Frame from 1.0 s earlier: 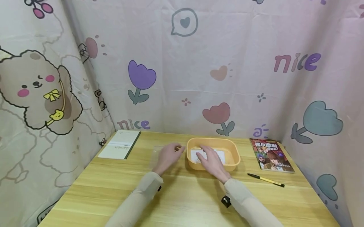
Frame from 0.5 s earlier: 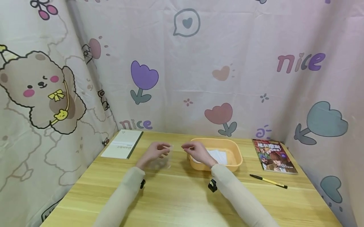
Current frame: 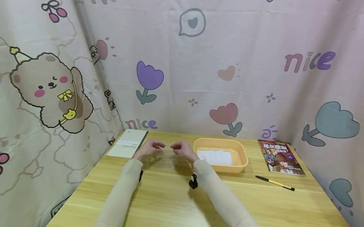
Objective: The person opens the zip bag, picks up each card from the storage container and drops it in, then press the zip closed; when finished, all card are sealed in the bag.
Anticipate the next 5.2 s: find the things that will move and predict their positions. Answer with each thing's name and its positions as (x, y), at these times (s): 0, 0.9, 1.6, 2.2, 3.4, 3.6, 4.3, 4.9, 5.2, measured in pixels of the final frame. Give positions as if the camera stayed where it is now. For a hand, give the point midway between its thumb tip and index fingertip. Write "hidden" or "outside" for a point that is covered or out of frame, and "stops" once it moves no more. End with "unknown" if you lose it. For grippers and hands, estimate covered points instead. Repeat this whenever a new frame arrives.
clear plastic zip bag: (166, 157) (166, 161) (165, 168) (165, 169) (184, 161) (186, 160) (190, 160) (196, 159) (196, 159)
left hand: (159, 149) (158, 153) (158, 157) (160, 153) (177, 148) (180, 147) (186, 147) (188, 145) (189, 146)
right hand: (168, 150) (169, 155) (169, 158) (169, 158) (187, 154) (188, 154) (190, 157) stops

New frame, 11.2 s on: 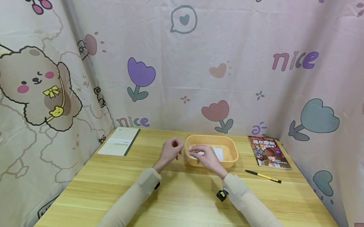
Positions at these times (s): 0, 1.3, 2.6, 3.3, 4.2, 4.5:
clear plastic zip bag: (185, 154) (183, 157) (176, 149) stops
left hand: (178, 147) (177, 149) (167, 141) stops
right hand: (187, 154) (189, 158) (180, 143) (179, 141) (193, 145) (198, 148)

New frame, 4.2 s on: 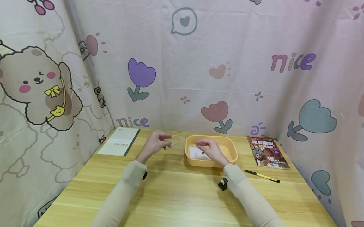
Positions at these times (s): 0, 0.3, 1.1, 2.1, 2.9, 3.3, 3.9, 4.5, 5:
white paper card with writing: (197, 153) (197, 153) (197, 153) (198, 151) (199, 145) (201, 146) (199, 141) (196, 133) (188, 129)
right hand: (193, 145) (197, 148) (197, 153) (197, 148) (200, 140) (203, 139) (201, 135) (201, 128) (192, 126)

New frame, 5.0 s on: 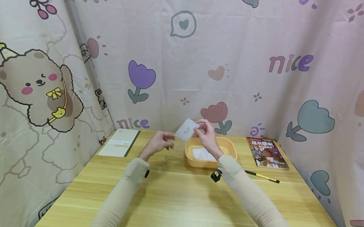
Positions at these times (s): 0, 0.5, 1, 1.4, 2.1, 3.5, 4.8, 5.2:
white paper card with writing: (187, 130) (182, 133) (182, 133) (180, 136) (178, 140) (177, 147) stops
right hand: (192, 127) (187, 128) (185, 129) (181, 132) (178, 136) (192, 139) (199, 154) (199, 154)

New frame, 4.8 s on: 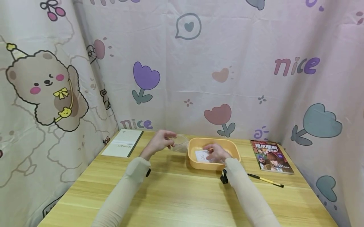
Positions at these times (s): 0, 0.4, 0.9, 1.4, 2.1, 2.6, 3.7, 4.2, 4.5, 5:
white paper card with writing: (202, 156) (202, 156) (203, 155) (204, 153) (204, 146) (203, 141) (195, 130) (191, 130) (189, 130) (187, 130)
right hand: (202, 155) (202, 156) (203, 155) (204, 150) (206, 140) (206, 135) (200, 127) (195, 127) (193, 127) (190, 127)

